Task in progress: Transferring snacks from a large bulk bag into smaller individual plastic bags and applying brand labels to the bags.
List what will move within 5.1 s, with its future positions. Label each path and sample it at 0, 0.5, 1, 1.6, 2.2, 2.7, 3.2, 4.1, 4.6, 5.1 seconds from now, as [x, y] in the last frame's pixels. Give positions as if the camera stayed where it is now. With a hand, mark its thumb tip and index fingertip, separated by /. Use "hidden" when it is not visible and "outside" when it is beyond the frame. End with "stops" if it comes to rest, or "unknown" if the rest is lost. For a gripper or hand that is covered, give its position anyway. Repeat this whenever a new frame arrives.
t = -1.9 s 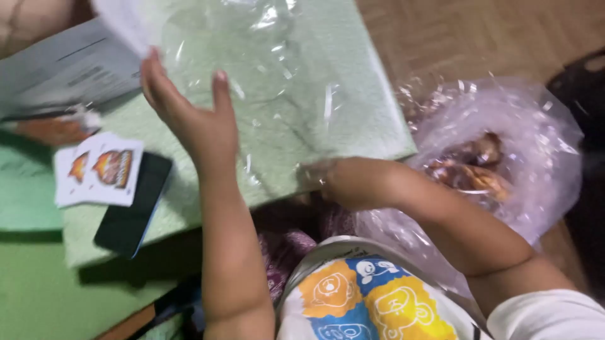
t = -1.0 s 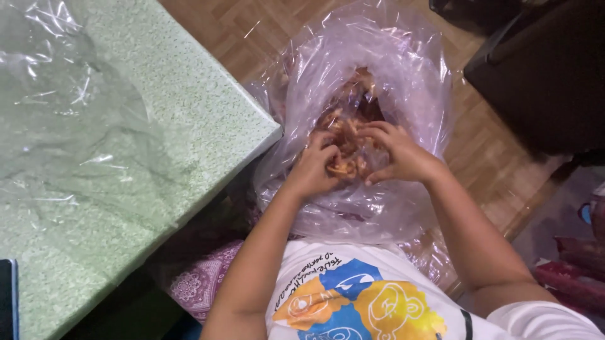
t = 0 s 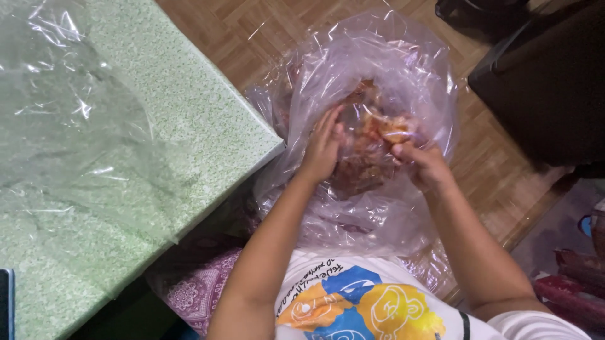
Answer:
large clear plastic bag: [76, 123] [76, 123] [76, 123] [76, 123] [76, 123] [75, 123] [63, 122] [143, 137] [156, 137] [140, 155]
bunch of clear snack packets: [378, 137] [376, 134] [383, 122] [406, 113] [322, 148] [187, 186] [195, 149] [42, 124] [72, 138] [50, 106]
left hand: [339, 128]/[343, 109] [336, 153]/[335, 144] [345, 116]/[330, 104] [367, 173]/[352, 126] [199, 216]/[203, 214] [111, 217]/[99, 156] [69, 213]/[103, 175] [268, 216]/[254, 167] [111, 213]/[56, 215] [77, 260]/[56, 232]
right hand: [393, 145]/[400, 125] [406, 139]/[399, 136] [422, 139]/[411, 135] [444, 136]/[438, 108] [358, 152]/[329, 140] [227, 178]/[178, 162] [203, 168]/[199, 147] [62, 186]/[62, 147] [84, 191]/[81, 119] [54, 156]/[59, 86]

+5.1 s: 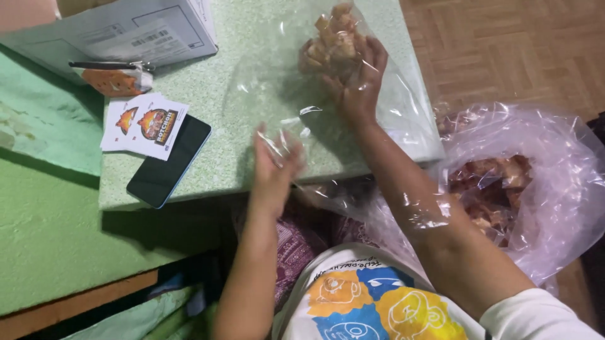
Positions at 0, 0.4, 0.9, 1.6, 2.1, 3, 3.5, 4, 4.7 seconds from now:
large clear plastic bag: [336, 109] [339, 107] [325, 113] [316, 100] [299, 101] stops
bunch of clear snack packets: [334, 45] [320, 42] [317, 46] [306, 31] [305, 46] stops
bunch of clear snack packets with ring-shaped piece: hidden hidden hidden hidden [487, 221] [501, 197] [497, 198] [322, 246] [281, 188]
left hand: [298, 146]/[263, 124] [327, 166]/[318, 144] [331, 102]/[297, 61] [320, 73]/[286, 38] [472, 229]/[472, 211] [465, 176]/[450, 171] [469, 208]/[459, 187] [288, 300]/[275, 226] [275, 218]/[243, 166]
right hand: [322, 75]/[349, 37] [304, 56]/[348, 25] [302, 68]/[354, 38] [393, 174]/[370, 163] [483, 215]/[475, 196] [547, 209]/[564, 206] [525, 243]/[509, 174] [362, 280]/[345, 217] [311, 212]/[299, 153]

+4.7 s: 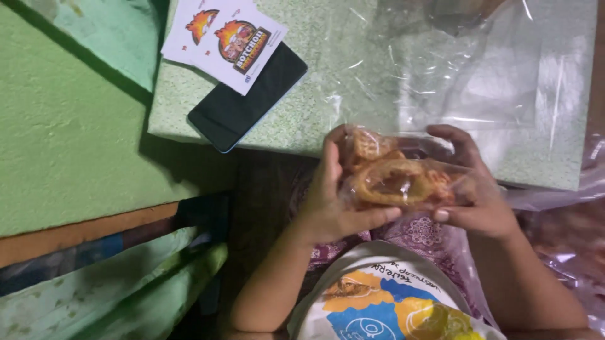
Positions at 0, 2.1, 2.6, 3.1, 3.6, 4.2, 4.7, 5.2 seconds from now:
large clear plastic bag: [421, 57] [421, 57] [421, 57] [421, 57] [421, 57] [404, 43] [450, 47] [491, 75]
bunch of clear snack packets with ring-shaped piece: [402, 175] [388, 204] [402, 218] [410, 205] [404, 209] [502, 139] [503, 119] [518, 67]
left hand: [395, 214]/[361, 132] [353, 238]/[310, 129] [369, 252]/[341, 120] [384, 255]/[370, 153] [390, 281]/[381, 166] [369, 96]/[393, 79] [399, 141]/[495, 88] [534, 218]/outside
right hand: [432, 215]/[429, 133] [600, 182]/outside [474, 183]/[439, 153] [446, 265]/[449, 185] [426, 267]/[424, 197] [583, 174]/[515, 162] [493, 150]/[528, 113] [488, 112]/[561, 54]

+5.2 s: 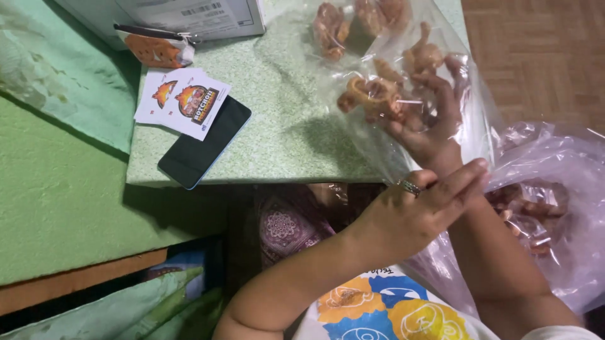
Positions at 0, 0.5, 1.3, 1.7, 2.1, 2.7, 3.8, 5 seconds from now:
large clear plastic bag: [402, 94] [414, 108] [404, 110] [381, 83] [376, 83] [376, 90] [368, 109] [361, 86]
bunch of clear snack packets with ring-shaped piece: [397, 87] [420, 112] [395, 107] [348, 67] [327, 50] [310, 59] [300, 67] [300, 41]
left hand: [437, 198]/[485, 179] [324, 58]/[317, 64] [324, 47]/[336, 43] [351, 133]/[319, 110] [355, 177]/[354, 160] [338, 133]/[317, 102] [318, 173]/[309, 142] [438, 78]/[436, 78]
right hand: [386, 122]/[423, 74] [428, 156]/[444, 104] [407, 142]/[406, 99] [354, 82]/[367, 46] [326, 56]/[348, 20] [307, 80]/[336, 35] [330, 118]/[336, 66] [401, 83]/[404, 54]

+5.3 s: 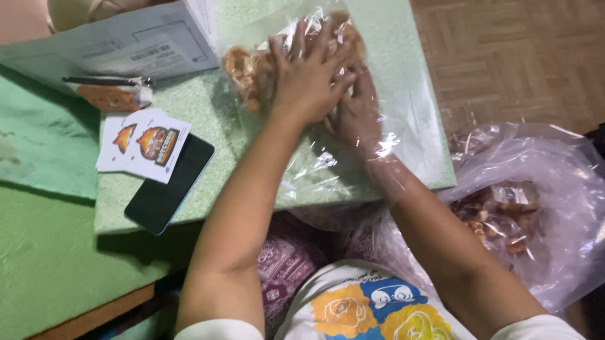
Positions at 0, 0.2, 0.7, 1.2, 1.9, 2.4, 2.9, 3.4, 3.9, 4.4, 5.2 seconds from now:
large clear plastic bag: [317, 113] [319, 118] [314, 127] stops
bunch of clear packets of small curly snacks: hidden hidden hidden [475, 244] [459, 233] [464, 242] [326, 240] [240, 235] [217, 201] [246, 217] [277, 241]
left hand: [360, 74]/[355, 38] [354, 90]/[352, 47] [395, 115]/[405, 73] [460, 231]/[470, 221] [448, 249]/[440, 218] [471, 267]/[473, 239] [319, 291]/[317, 211] [244, 269]/[211, 209] [217, 205]/[211, 173] [247, 229]/[234, 183] [274, 282]/[218, 180]
right hand: [322, 111]/[326, 75] [316, 121]/[323, 76] [423, 236]/[399, 221] [483, 245]/[490, 216] [480, 226]/[483, 220] [509, 265]/[506, 254] [418, 319]/[382, 199] [262, 261]/[266, 193] [254, 243]/[268, 157] [327, 263]/[338, 156] [300, 270]/[285, 178]

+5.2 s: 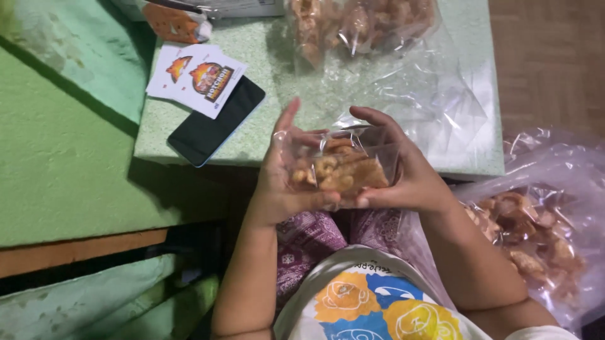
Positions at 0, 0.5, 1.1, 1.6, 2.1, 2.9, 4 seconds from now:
bunch of clear packets of small curly snacks: [338, 170] [370, 176] [482, 263] [495, 246] [553, 242] [500, 261] [540, 232]
left hand: [334, 205]/[287, 102] [362, 201]/[346, 127] [465, 281]/[491, 242] [491, 259]/[510, 223] [536, 248]/[560, 207] [486, 309]/[503, 242] [392, 215]/[405, 189]
right hand: [359, 201]/[355, 111] [470, 209]/[452, 140] [547, 226]/[543, 226] [549, 227]/[557, 220] outside [503, 312]/[503, 250] [558, 259]/[552, 241]

